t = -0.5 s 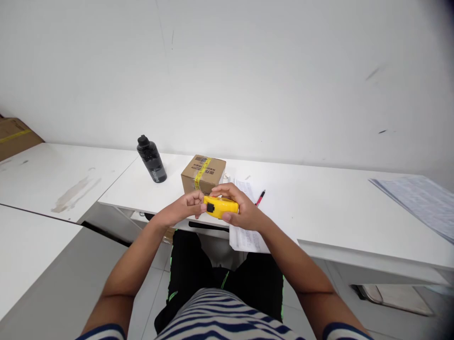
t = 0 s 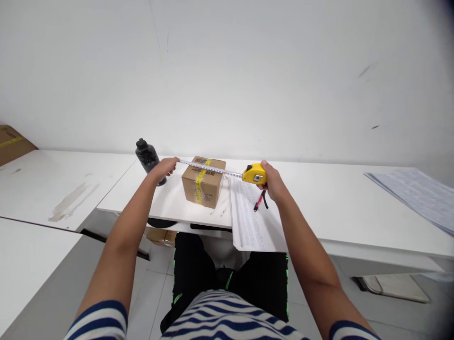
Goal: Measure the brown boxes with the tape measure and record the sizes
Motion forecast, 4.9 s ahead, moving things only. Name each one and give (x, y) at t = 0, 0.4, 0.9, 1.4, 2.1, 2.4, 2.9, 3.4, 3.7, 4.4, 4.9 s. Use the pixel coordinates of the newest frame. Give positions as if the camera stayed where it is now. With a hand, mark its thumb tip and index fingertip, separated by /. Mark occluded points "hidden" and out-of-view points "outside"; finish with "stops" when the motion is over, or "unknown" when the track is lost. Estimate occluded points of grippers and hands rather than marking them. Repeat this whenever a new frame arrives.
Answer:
yellow tape measure: (255, 175) (232, 172) (242, 179) (228, 192) (238, 186) (232, 204) (223, 240) (226, 235) (225, 227) (223, 221) (223, 220)
small brown box with yellow tape: (204, 181) (204, 181) (204, 181) (201, 185) (210, 200) stops
left hand: (181, 159)/(175, 166) (193, 166)/(192, 173) (182, 168)/(174, 178) (207, 165)/(200, 156) (219, 228)/(214, 217) (210, 193)/(211, 200) (201, 162)/(192, 166) (210, 174)/(203, 175) (210, 177)/(204, 178) (208, 180)/(199, 182) (210, 176)/(205, 178)
right hand: (259, 161)/(252, 174) (234, 159)/(234, 171) (248, 167)/(238, 171) (239, 180)/(226, 182) (253, 175)/(236, 177) (237, 203)/(238, 183) (222, 248)/(229, 214) (230, 231)/(231, 214) (228, 220)/(230, 207) (218, 217)/(226, 201) (219, 220)/(226, 198)

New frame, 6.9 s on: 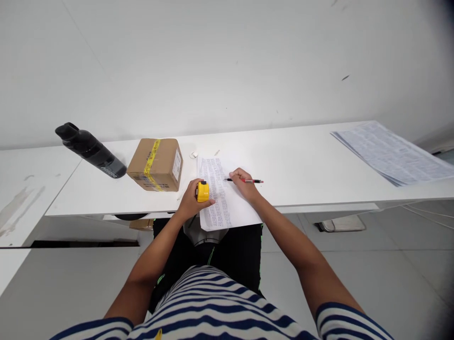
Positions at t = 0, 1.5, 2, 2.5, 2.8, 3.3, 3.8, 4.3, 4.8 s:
yellow tape measure: (203, 192) (201, 190) (201, 190) (200, 190) (201, 192) (197, 208) (195, 205) (177, 190) (188, 226)
small brown box with yellow tape: (155, 164) (155, 164) (155, 164) (155, 164) (155, 164) (155, 164) (157, 168) (153, 196) (146, 198)
red and black pen: (245, 180) (243, 181) (244, 180) (245, 180) (245, 181) (210, 177) stops
left hand: (214, 201)/(204, 181) (214, 199)/(204, 180) (213, 199)/(204, 180) (212, 198)/(202, 180) (213, 199)/(203, 181) (209, 243)/(200, 189) (160, 152)/(157, 140) (155, 154)/(156, 171) (147, 151)/(135, 159)
right hand: (229, 174)/(232, 181) (228, 178)/(239, 187) (229, 178)/(238, 187) (230, 178)/(238, 187) (229, 175)/(233, 185) (203, 226)/(193, 193) (216, 199)/(191, 208) (154, 204)/(171, 175) (164, 240)/(185, 200)

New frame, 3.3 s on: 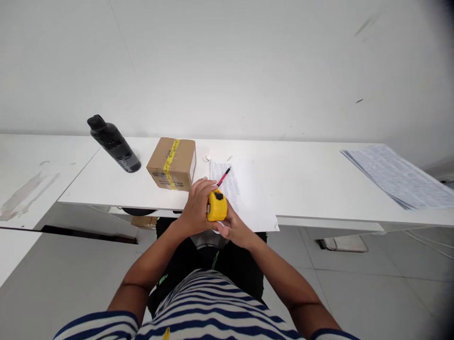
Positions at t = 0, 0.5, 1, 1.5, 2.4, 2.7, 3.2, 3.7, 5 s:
yellow tape measure: (217, 206) (214, 203) (203, 186) (206, 223) (193, 201) (211, 181) (213, 161) (209, 161) (219, 170)
small brown box with yellow tape: (172, 163) (173, 165) (175, 190) (172, 191) (172, 191) (172, 191) (172, 191) (172, 191) (173, 176)
left hand: (228, 240)/(220, 188) (181, 150)/(176, 139) (186, 150)/(180, 166) (171, 148)/(158, 154) (184, 155)/(170, 162) (160, 139)/(150, 156) (151, 179)/(147, 193) (159, 178)/(152, 192) (181, 202)/(145, 174)
right hand: (224, 223)/(211, 192) (237, 199)/(208, 206) (184, 196)/(197, 171) (186, 233)/(206, 197) (171, 213)/(186, 194) (199, 195)/(212, 177) (213, 168)/(212, 154) (210, 170)/(211, 156) (220, 168)/(215, 167)

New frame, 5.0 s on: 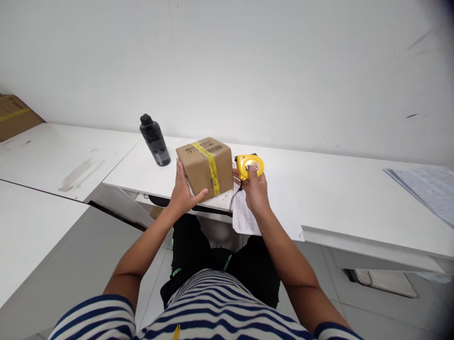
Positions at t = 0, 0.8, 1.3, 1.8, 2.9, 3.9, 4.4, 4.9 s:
yellow tape measure: (249, 166) (243, 178) (263, 175) (250, 176) (258, 185) (252, 210) (244, 205) (246, 206)
red and black pen: (245, 180) (245, 180) (245, 180) (245, 180) (245, 180) (247, 179) (277, 190) (277, 190)
left hand: (208, 192)/(181, 163) (234, 156)/(223, 171) (202, 139)/(193, 146) (202, 154)/(200, 161) (209, 157)/(197, 167) (260, 228)/(253, 206) (253, 219)/(247, 201) (254, 221)/(248, 202)
right hand: (252, 164)/(244, 164) (230, 193)/(247, 180) (255, 187)/(270, 171) (246, 185)/(256, 167) (248, 198)/(265, 180) (257, 178)/(249, 171) (269, 178)/(260, 186) (261, 184)/(268, 196)

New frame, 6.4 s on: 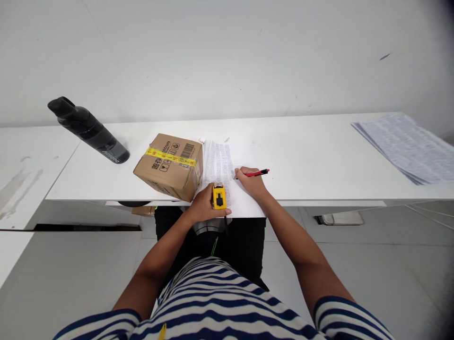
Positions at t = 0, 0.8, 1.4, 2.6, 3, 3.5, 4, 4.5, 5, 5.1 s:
yellow tape measure: (219, 197) (219, 198) (220, 223) (202, 229) (203, 229) (202, 230) (203, 229) (207, 225) (238, 191) (243, 182)
red and black pen: (253, 174) (253, 174) (225, 177) (210, 192) stops
left hand: (229, 213)/(221, 192) (231, 213)/(222, 192) (237, 249)/(222, 204) (192, 227)/(192, 206) (193, 229)/(190, 207) (193, 236)/(186, 210) (198, 240)/(183, 220) (160, 215)/(151, 210) (126, 143)/(126, 151) (135, 144)/(133, 153)
right hand: (235, 171)/(241, 182) (236, 170)/(238, 181) (233, 183)/(230, 166) (206, 241)/(197, 223) (206, 238)/(198, 225) (205, 235)/(197, 227) (209, 228)/(200, 222) (215, 227)/(206, 214) (231, 203)/(231, 182) (235, 196)/(234, 178)

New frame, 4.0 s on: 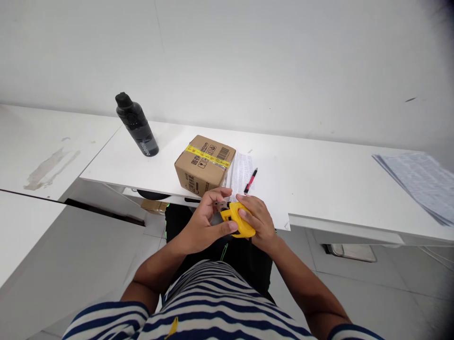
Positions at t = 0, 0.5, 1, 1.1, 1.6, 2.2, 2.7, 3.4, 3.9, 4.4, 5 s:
yellow tape measure: (239, 219) (244, 216) (271, 193) (276, 185) (259, 172) (252, 165) (246, 162) stops
left hand: (236, 226)/(222, 207) (204, 199)/(195, 193) (175, 134)/(170, 142) (181, 136)/(175, 144) (190, 142)/(183, 140) (192, 144)/(194, 137) stops
right hand: (239, 222)/(240, 211) (245, 222)/(245, 206) (261, 203)/(264, 183) (266, 196)/(266, 181) (253, 183)/(253, 168) (243, 175)/(245, 163) (236, 172)/(237, 160) (235, 172)/(235, 159) stops

